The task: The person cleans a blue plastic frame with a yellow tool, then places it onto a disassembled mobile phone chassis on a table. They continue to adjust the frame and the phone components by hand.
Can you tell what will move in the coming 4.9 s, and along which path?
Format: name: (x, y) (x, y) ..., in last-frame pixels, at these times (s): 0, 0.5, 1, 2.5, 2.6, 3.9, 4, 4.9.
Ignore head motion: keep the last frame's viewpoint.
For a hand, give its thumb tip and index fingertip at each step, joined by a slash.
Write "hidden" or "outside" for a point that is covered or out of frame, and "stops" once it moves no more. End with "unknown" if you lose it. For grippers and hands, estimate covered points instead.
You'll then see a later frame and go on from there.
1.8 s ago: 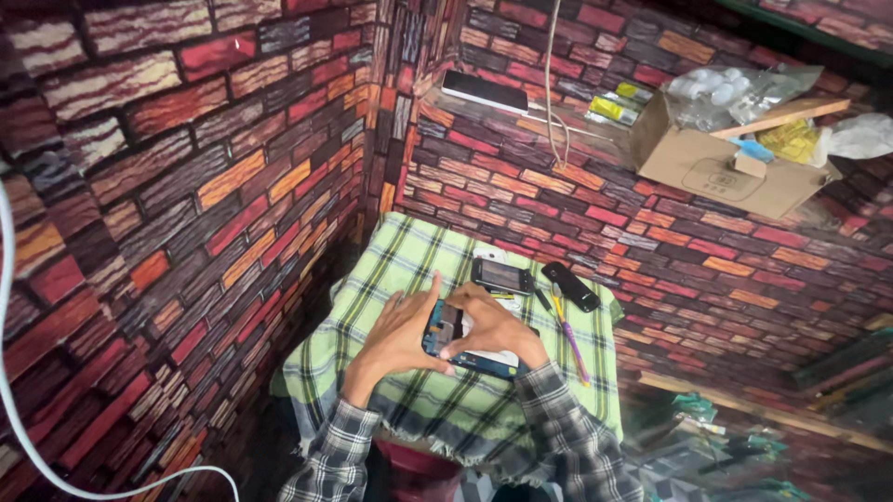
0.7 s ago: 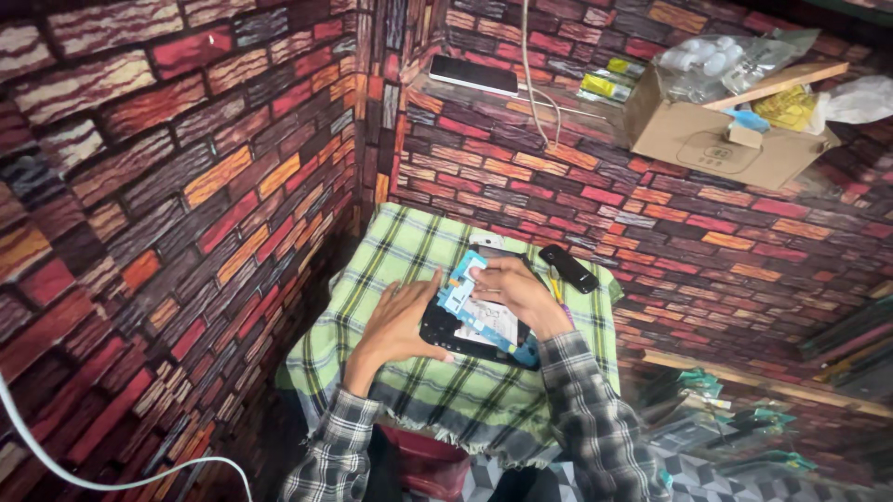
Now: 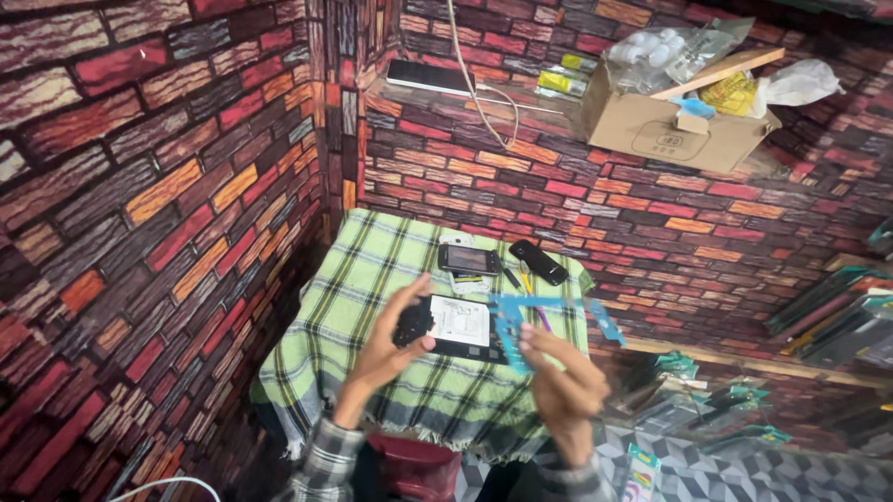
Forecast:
blue C-shaped circuit board frame: (537, 305) (463, 288) (438, 283) (436, 274) (440, 273) (458, 259) (466, 263) (419, 275)
yellow and purple toothbrush: (536, 303) (536, 303) (536, 303) (536, 303) (536, 303) (538, 303) (537, 300) (487, 337)
left hand: (435, 342)/(426, 274) (399, 264)/(479, 252) (429, 229)/(484, 218) (433, 242)/(482, 238) (432, 246)/(490, 245) (480, 301)/(478, 259) (481, 295)/(476, 257) (449, 270)/(472, 233)
right hand: (527, 344)/(535, 358) (468, 337)/(459, 334) (448, 349)/(438, 338) (492, 298)/(490, 288) (493, 295)/(491, 286) (538, 320)/(547, 304) (552, 318)/(550, 303) (497, 372)/(495, 337)

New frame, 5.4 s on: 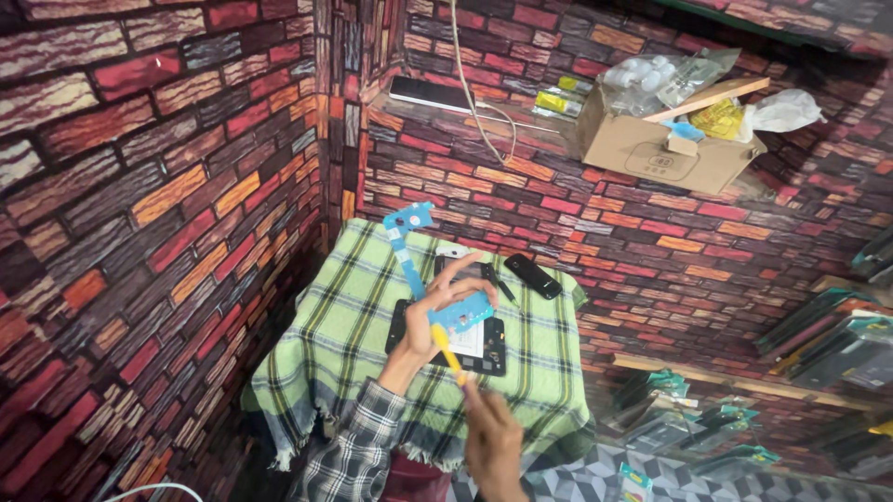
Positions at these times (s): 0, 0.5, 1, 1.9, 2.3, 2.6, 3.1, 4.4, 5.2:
blue C-shaped circuit board frame: (416, 286) (408, 285) (418, 286) (424, 294) (402, 298) (415, 328) (421, 362) (408, 330) (417, 307)
yellow and purple toothbrush: (458, 372) (498, 357) (501, 361) (464, 383) (468, 390) (463, 395) (462, 385) (506, 385) (485, 387)
left hand: (449, 289)/(481, 255) (432, 283)/(478, 260) (435, 281)/(491, 272) (441, 284)/(495, 279) (423, 287)/(457, 250) (447, 315)/(455, 261) (454, 343)/(449, 279) (449, 322)/(483, 292) (438, 304)/(490, 288)
right hand: (481, 404)/(473, 374) (499, 397)/(502, 367) (508, 402)/(501, 380) (472, 425)/(473, 392) (476, 424)/(480, 394) (462, 429)/(472, 398) (463, 428)/(470, 398) (500, 424)/(509, 393) (495, 424)/(492, 400)

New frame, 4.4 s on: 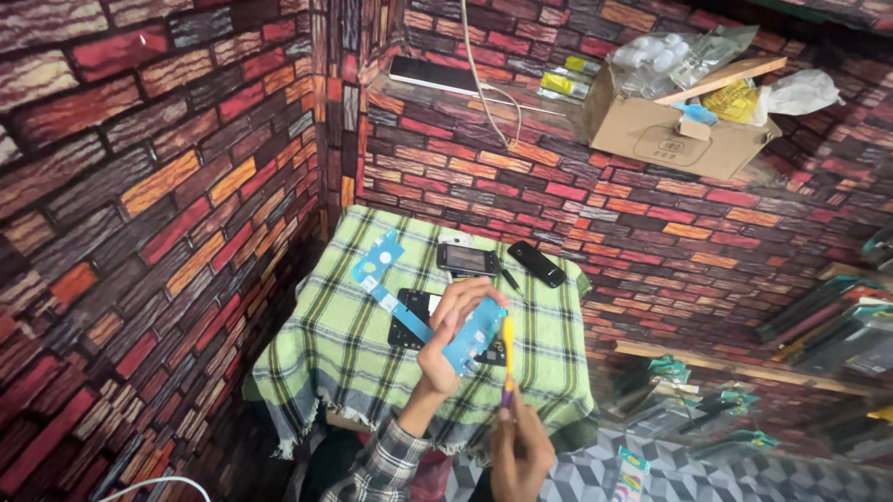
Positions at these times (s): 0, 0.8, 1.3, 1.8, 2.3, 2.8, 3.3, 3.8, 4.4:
blue C-shaped circuit board frame: (409, 319) (418, 296) (458, 319) (483, 323) (459, 330) (495, 323) (488, 314) (489, 327) (486, 326)
yellow and purple toothbrush: (508, 374) (486, 376) (561, 352) (552, 372) (508, 380) (541, 374) (528, 380) (531, 358) (561, 353)
left hand: (451, 312)/(486, 281) (440, 294)/(493, 276) (487, 330)/(520, 322) (471, 293)/(496, 268) (465, 280)/(514, 273) (454, 314)/(505, 305) (458, 303)/(491, 306) (463, 316)/(485, 330) (455, 314)/(473, 327)
right hand: (502, 414)/(511, 382) (496, 413)/(494, 388) (538, 374)/(529, 367) (497, 386)/(514, 384) (451, 394)/(472, 400) (485, 376)/(503, 388) (527, 392)/(506, 400) (529, 379)/(519, 389) (554, 375)/(538, 386)

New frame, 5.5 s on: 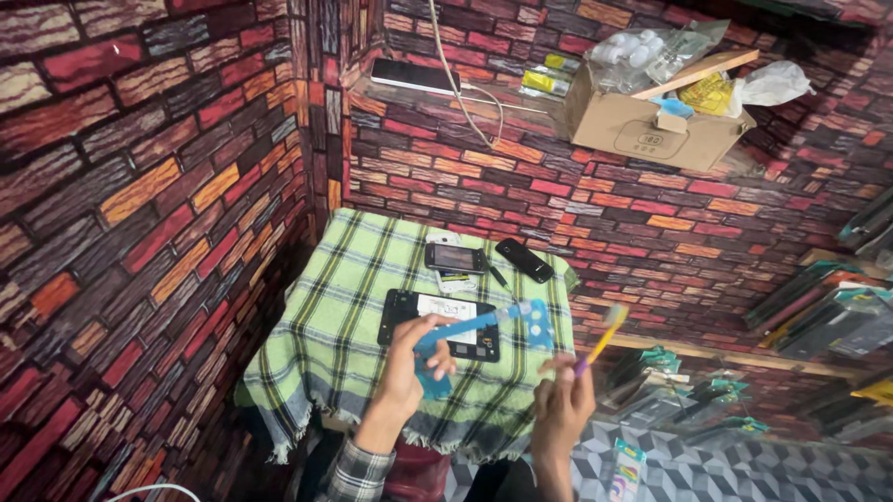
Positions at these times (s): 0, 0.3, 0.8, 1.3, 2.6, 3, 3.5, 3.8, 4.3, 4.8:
blue C-shaped circuit board frame: (467, 325) (483, 342) (465, 390) (460, 390) (454, 387) (452, 389) (468, 350) (451, 379) (451, 378) (465, 370)
yellow and purple toothbrush: (593, 353) (596, 319) (517, 314) (501, 305) (472, 373) (487, 368) (484, 369) (465, 392) (457, 397) (466, 384)
left hand: (430, 319)/(456, 327) (419, 318)/(477, 338) (454, 347)/(503, 332) (438, 319)/(488, 313) (435, 314)/(482, 313) (438, 317)/(486, 323) (466, 336)/(477, 309) (425, 310)/(468, 297) (428, 313)/(475, 307) (438, 325)/(476, 314)
right hand: (568, 372)/(557, 367) (558, 335)/(550, 345) (498, 356)/(498, 346) (468, 343)/(490, 317) (484, 394)/(488, 402) (494, 394)/(498, 383) (483, 400)/(487, 390) (471, 417)/(475, 403) (465, 426)/(466, 412) (473, 418)/(479, 401)

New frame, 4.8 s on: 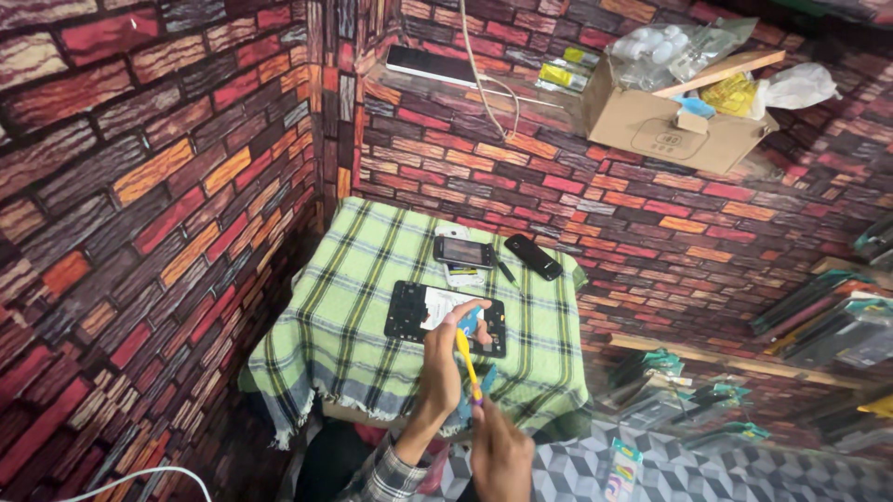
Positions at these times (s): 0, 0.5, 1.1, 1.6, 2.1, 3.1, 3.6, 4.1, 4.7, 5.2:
blue C-shaped circuit board frame: (473, 365) (453, 387) (445, 388) (440, 386) (433, 378) (456, 361) (471, 390) (477, 391) (477, 388) (476, 384)
yellow and purple toothbrush: (473, 379) (451, 416) (456, 426) (455, 429) (464, 431) (482, 421) (529, 406) (528, 407) (487, 390) (479, 392)
left hand: (448, 319)/(486, 310) (428, 313)/(473, 310) (416, 309)/(460, 305) (410, 315)/(446, 304) (401, 311)/(424, 300) (439, 319)/(437, 307) (408, 298)/(475, 301) (422, 308)/(470, 309) (470, 346)/(476, 316) (435, 324)/(466, 318)
right hand: (479, 413)/(485, 397) (456, 449)/(459, 436) (468, 451)/(470, 439) (468, 456)/(469, 444) (476, 453)/(485, 437) (480, 424)/(486, 409) (485, 437)/(479, 430) (483, 433)/(484, 424) (499, 415)/(496, 418) (496, 421)/(494, 419)

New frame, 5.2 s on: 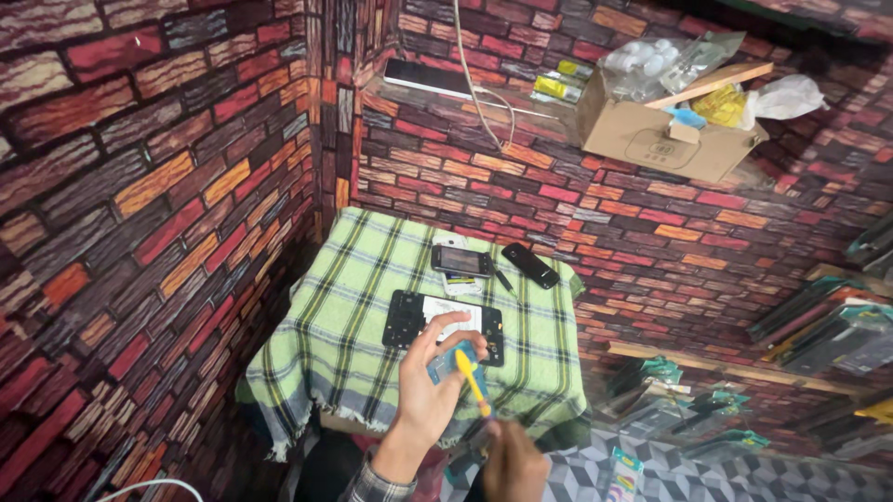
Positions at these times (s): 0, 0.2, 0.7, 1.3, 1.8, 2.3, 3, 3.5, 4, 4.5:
blue C-shaped circuit board frame: (476, 388) (477, 387) (492, 396) (487, 388) (484, 389) (491, 367) (463, 365) (446, 379) stops
yellow and purple toothbrush: (479, 396) (467, 403) (480, 394) (502, 394) (516, 402) (590, 380) (576, 323) (559, 348) (474, 414) (454, 437)
left hand: (434, 328)/(465, 322) (426, 322)/(459, 317) (480, 381)/(486, 329) (474, 353)/(469, 314) (410, 318)/(444, 315) (381, 318)/(442, 293) (443, 338)/(501, 333) (455, 359)/(498, 335) (454, 355)/(504, 327) (460, 356)/(505, 332)
right hand: (496, 426)/(494, 423) (481, 432)/(481, 427) (491, 426)/(492, 424) (513, 422)/(514, 421) (524, 441)/(523, 431) (536, 404)/(559, 415) (522, 354)/(547, 360) (546, 364)/(545, 372) (485, 446)/(491, 431) (470, 463)/(476, 450)

